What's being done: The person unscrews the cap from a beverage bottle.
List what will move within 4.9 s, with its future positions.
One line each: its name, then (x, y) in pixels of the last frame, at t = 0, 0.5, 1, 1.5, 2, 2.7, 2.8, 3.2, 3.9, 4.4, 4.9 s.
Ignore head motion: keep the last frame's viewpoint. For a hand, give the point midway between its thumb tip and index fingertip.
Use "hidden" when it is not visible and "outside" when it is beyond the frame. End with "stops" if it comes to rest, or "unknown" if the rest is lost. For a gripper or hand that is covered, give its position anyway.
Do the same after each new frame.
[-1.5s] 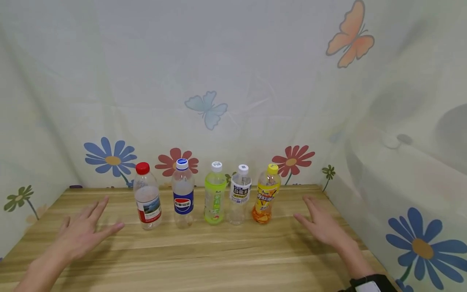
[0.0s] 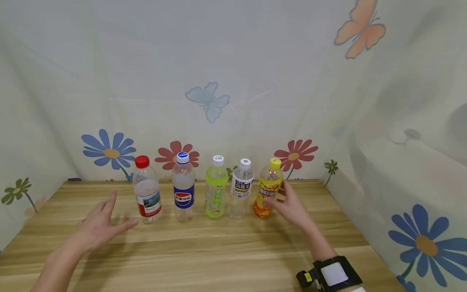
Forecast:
yellow-labeled iced tea bottle: (268, 191) (269, 192) (272, 192) (265, 198) (252, 208) (239, 215) (238, 216) (232, 220) (223, 222) (216, 228) (214, 232)
yellow bottle cap: (275, 163) (276, 164) (282, 162) (272, 164) (256, 171) (245, 179) (244, 179) (239, 184) (233, 187) (230, 192) (228, 197)
left hand: (132, 202) (135, 203) (135, 209) (147, 217) (161, 220) (184, 221) (187, 221) (200, 222) (215, 221) (220, 226) (222, 229)
right hand: (271, 186) (273, 185) (276, 186) (268, 190) (255, 200) (243, 207) (242, 207) (236, 210) (227, 211) (221, 217) (219, 221)

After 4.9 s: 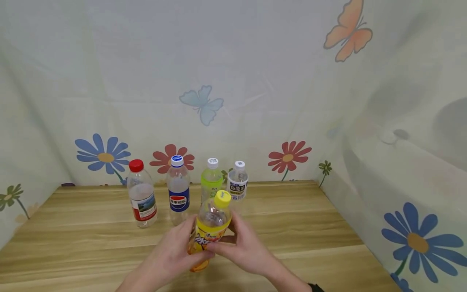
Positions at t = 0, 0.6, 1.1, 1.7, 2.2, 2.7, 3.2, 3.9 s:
yellow-labeled iced tea bottle: (209, 234) (207, 236) (206, 235) (207, 241) (207, 244) stops
yellow bottle cap: (223, 199) (227, 202) (232, 205) (237, 212) (239, 216) stops
left hand: (217, 231) (214, 231) (213, 232) (213, 238) (213, 242) stops
right hand: (214, 223) (221, 215) (233, 203) (234, 208) (235, 211) (235, 214) stops

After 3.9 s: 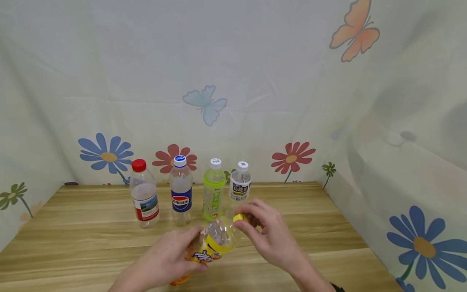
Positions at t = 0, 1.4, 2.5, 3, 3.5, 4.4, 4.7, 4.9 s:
yellow-labeled iced tea bottle: (207, 248) (205, 244) (202, 231) stops
yellow bottle cap: (240, 219) (239, 220) (235, 209) stops
left hand: (215, 247) (209, 244) (205, 228) stops
right hand: (237, 219) (239, 213) (234, 206) (234, 206) (235, 206) (237, 209) stops

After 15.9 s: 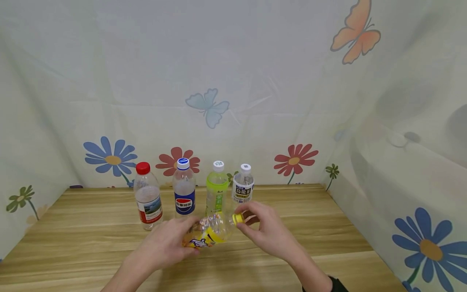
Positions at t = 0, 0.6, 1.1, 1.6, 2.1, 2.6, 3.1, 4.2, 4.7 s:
yellow-labeled iced tea bottle: (205, 236) (205, 236) (205, 236) (204, 236) (203, 233) (200, 227) (201, 220) stops
yellow bottle cap: (239, 218) (239, 216) (238, 216) (238, 217) (241, 215) (241, 216) (235, 230) (220, 245) (215, 251)
left hand: (207, 234) (208, 235) (207, 234) (207, 235) (205, 233) (202, 228) (202, 220) (202, 215) (202, 216)
right hand: (239, 218) (238, 212) (237, 215) (239, 216) (241, 213) (241, 215) (235, 229) (222, 244) (220, 250)

